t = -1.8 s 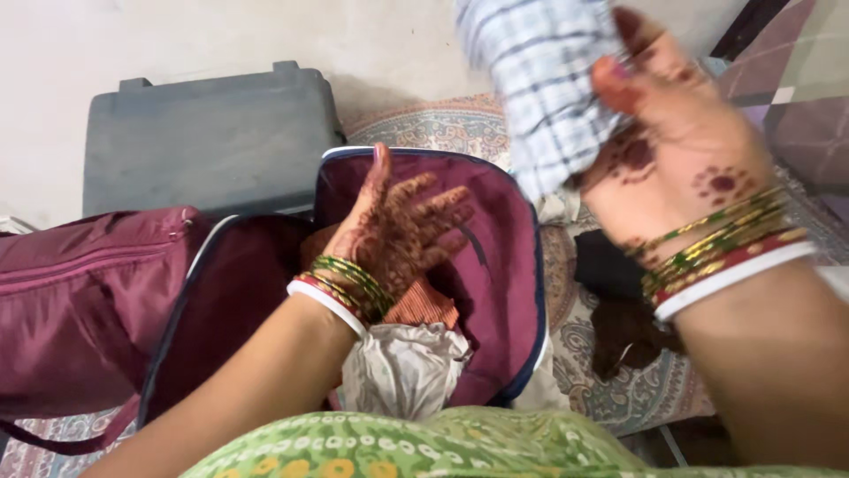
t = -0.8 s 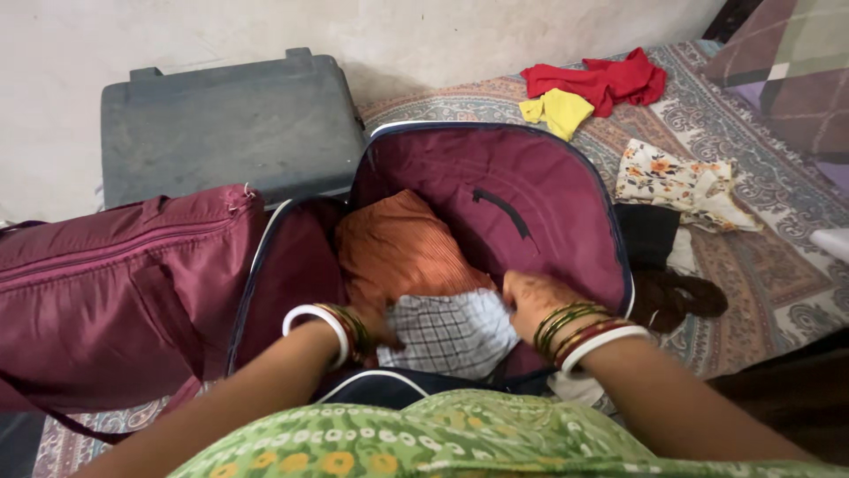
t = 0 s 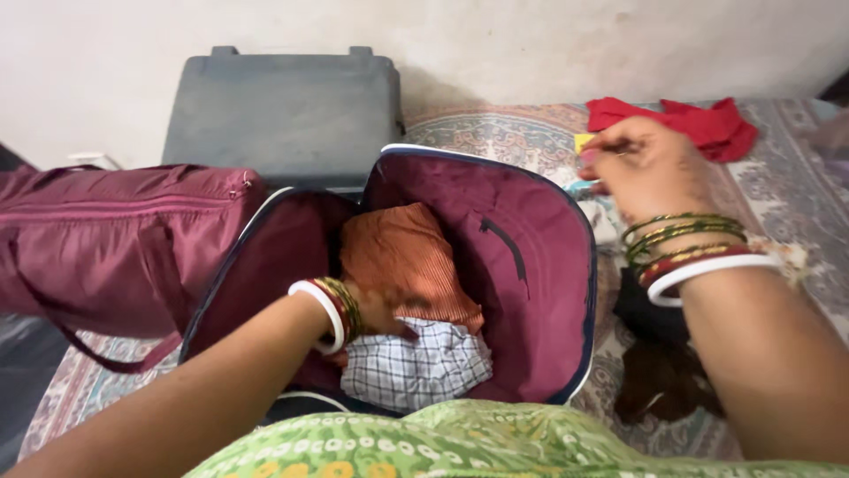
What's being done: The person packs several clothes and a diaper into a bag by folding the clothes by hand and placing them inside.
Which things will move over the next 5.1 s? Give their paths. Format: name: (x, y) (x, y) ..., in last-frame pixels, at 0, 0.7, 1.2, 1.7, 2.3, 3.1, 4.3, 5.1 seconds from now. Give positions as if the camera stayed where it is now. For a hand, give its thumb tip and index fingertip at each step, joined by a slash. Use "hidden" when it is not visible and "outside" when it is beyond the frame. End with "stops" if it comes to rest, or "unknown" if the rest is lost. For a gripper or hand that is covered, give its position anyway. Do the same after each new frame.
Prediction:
black garment: (647, 308) (650, 303) (608, 208) (643, 55) (441, 170) (413, 248) (415, 294) (409, 285)
left hand: (415, 339)/(424, 304) (494, 261)/(479, 233) (495, 217)/(487, 207) (430, 143)/(471, 169) (361, 147)/(366, 151) (325, 226)/(338, 191) (372, 292)/(361, 248) (381, 296)/(385, 244)
right hand: (582, 166)/(585, 154) (621, 300)/(626, 298) (627, 184)/(627, 165) outside (524, 135)/(509, 109) (506, 221)/(515, 191) (448, 280)/(449, 260) (446, 267)/(452, 242)

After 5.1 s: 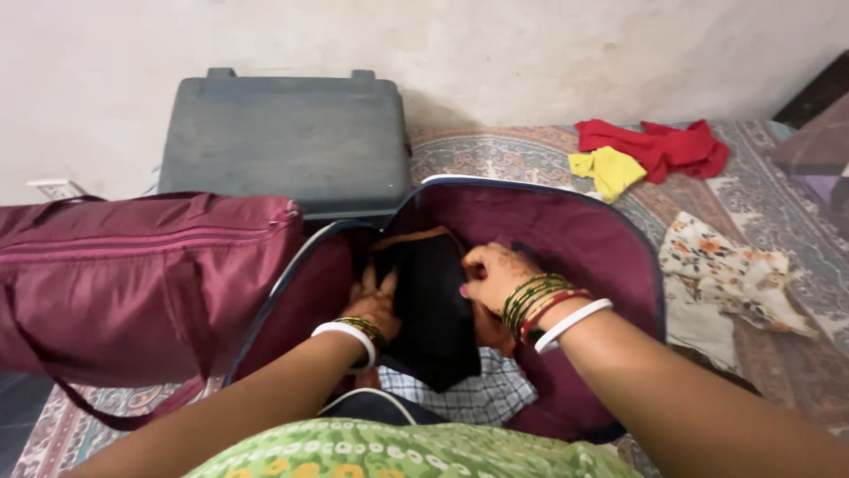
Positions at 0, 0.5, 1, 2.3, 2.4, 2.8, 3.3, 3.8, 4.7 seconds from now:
red long-sleeved top: (654, 146) (654, 146) (654, 146) (654, 146) (654, 146) (654, 146) (654, 146) (654, 146) (713, 148)
small yellow garment: (608, 171) (608, 171) (608, 171) (608, 171) (608, 171) (608, 171) (608, 171) (608, 171) (598, 214)
white T-shirt with blue print: (601, 214) (601, 214) (601, 214) (601, 214) (582, 235) (568, 255) (577, 308) (581, 336) (581, 336)
plain white cloth: (627, 245) (627, 245) (627, 245) (565, 269) (574, 265) (581, 264) (571, 243) (563, 246) (557, 239)
left hand: (395, 321)/(395, 267) (468, 174)/(437, 146) (631, 197)/(607, 167) (571, 293)/(565, 274) (571, 283)/(561, 266) (572, 258)/(550, 249) (549, 214)/(539, 205) (537, 231)/(524, 223) (614, 248)/(602, 179)
right hand: (465, 289)/(468, 264) (607, 142)/(601, 134) (592, 268)/(588, 263) (578, 259)/(567, 253) (573, 246)/(569, 236) (584, 272)/(593, 241) (588, 304)/(558, 290) (606, 221)/(612, 210) (577, 247)/(568, 238)

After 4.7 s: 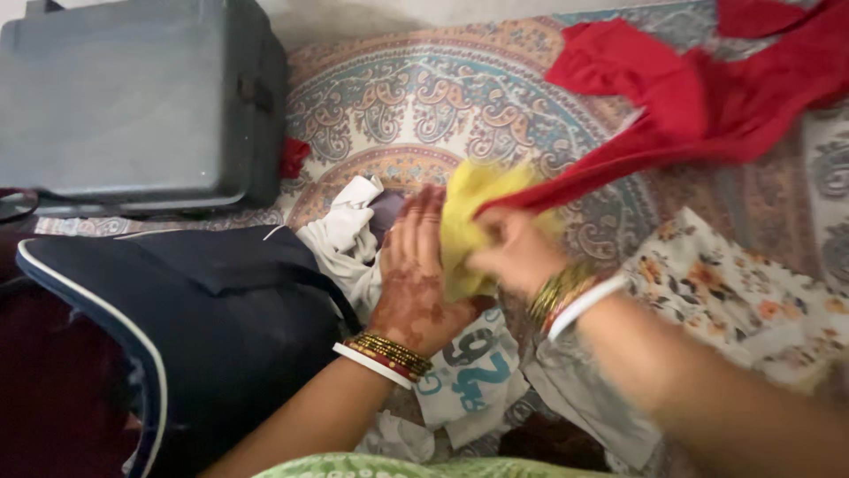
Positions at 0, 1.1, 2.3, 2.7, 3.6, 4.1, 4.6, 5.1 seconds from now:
white floral garment: (736, 292) (675, 303) (171, 411) (163, 171) (187, 395) (241, 347) (336, 334) (505, 223)
red long-sleeved top: (703, 106) (461, 461) outside stops
small yellow garment: (484, 219) outside outside stops
left hand: (482, 290)/(433, 192) (293, 339)/(284, 319) (131, 171)/(181, 161) (44, 92)/(111, 59) unknown
right hand: (476, 252)/(475, 232) (594, 325)/(611, 302) outside/(83, 345) (342, 289)/(344, 250) unknown

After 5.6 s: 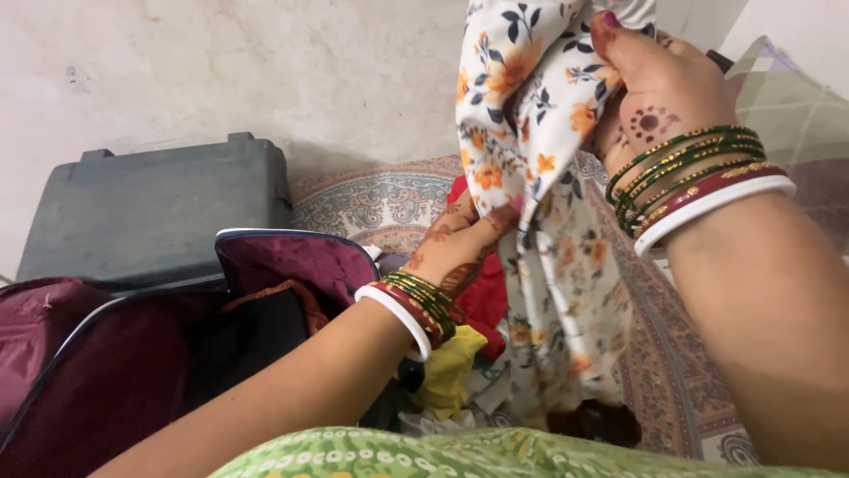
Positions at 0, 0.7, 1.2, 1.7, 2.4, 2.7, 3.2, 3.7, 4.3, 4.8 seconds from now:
white floral garment: (544, 186) (524, 226) (477, 202) (402, 176) (272, 291) (262, 242) (322, 421) (380, 405) (318, 426) (356, 407)
navy bag with maroon lining: (199, 352) (199, 352) (199, 352) (199, 352) (199, 352) (199, 352) (273, 376) (281, 374) (273, 383) (302, 370)
left hand: (519, 208)/(524, 185) (442, 152)/(452, 135) (381, 117)/(357, 121) (269, 90)/(264, 70) (206, 208)/(225, 176) (174, 294)/(141, 242) (124, 455)/(130, 392) (101, 477)/(118, 396) (108, 462)/(141, 367) (160, 433)/(172, 344)
right hand: (609, 15)/(598, 24) (526, 95)/(542, 75) (499, 116)/(492, 61) (435, 97)/(433, 42) (325, 295)/(326, 231) (280, 245)/(287, 186) (313, 426)/(301, 416) (366, 385)/(352, 373) (349, 431)/(287, 390) (376, 442)/(345, 362)

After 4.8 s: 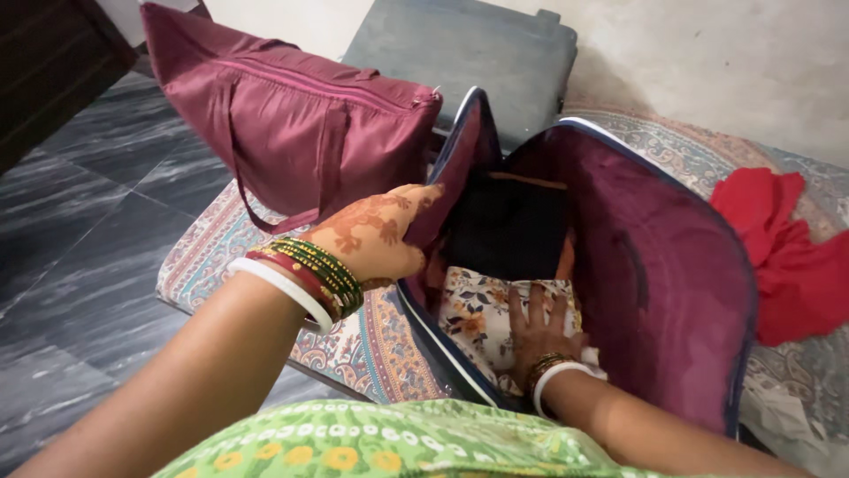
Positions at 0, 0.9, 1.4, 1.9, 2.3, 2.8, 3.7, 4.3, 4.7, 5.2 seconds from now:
white floral garment: (504, 325) (663, 329) stops
red long-sleeved top: (783, 252) (783, 252) (783, 252) (800, 278) outside (810, 253) outside (817, 218) (826, 227) (825, 238)
navy bag with maroon lining: (557, 272) (492, 251) stops
left hand: (408, 255)/(435, 186) (510, 240)/(522, 164) (723, 293)/(760, 235) (755, 274)/(772, 229) (772, 259)/(781, 224) (819, 144)/(814, 129) outside outside outside outside
right hand: (508, 363)/(512, 283) (666, 192)/(660, 180) (717, 351)/(718, 344) (683, 371)/(670, 352) (688, 284)/(691, 277) (838, 199)/(829, 158) outside outside outside outside

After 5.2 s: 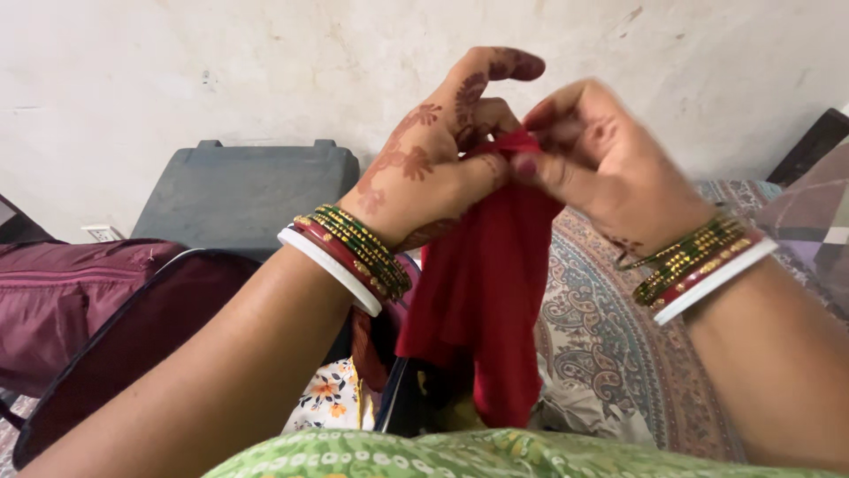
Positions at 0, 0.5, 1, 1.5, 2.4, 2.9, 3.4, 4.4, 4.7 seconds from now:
red long-sleeved top: (484, 272) (536, 218) (501, 291) (553, 270) (572, 215) (548, 214) (588, 227) (564, 205) (573, 206)
left hand: (509, 168)/(536, 61) (455, 163)/(478, 139) (503, 180)/(536, 156) (476, 225)/(496, 194) (405, 198)/(413, 177) (395, 103)/(404, 80) (513, 158)/(515, 182) (492, 190)/(485, 136) (506, 207)/(504, 181)
right hand: (532, 161)/(533, 130) (600, 105)/(602, 82) (532, 205)/(520, 177) (551, 162)/(559, 186) (620, 87)/(623, 84) (615, 149)/(582, 165) (703, 46)/(654, 77) (661, 165)/(655, 151) (694, 70)/(712, 51)

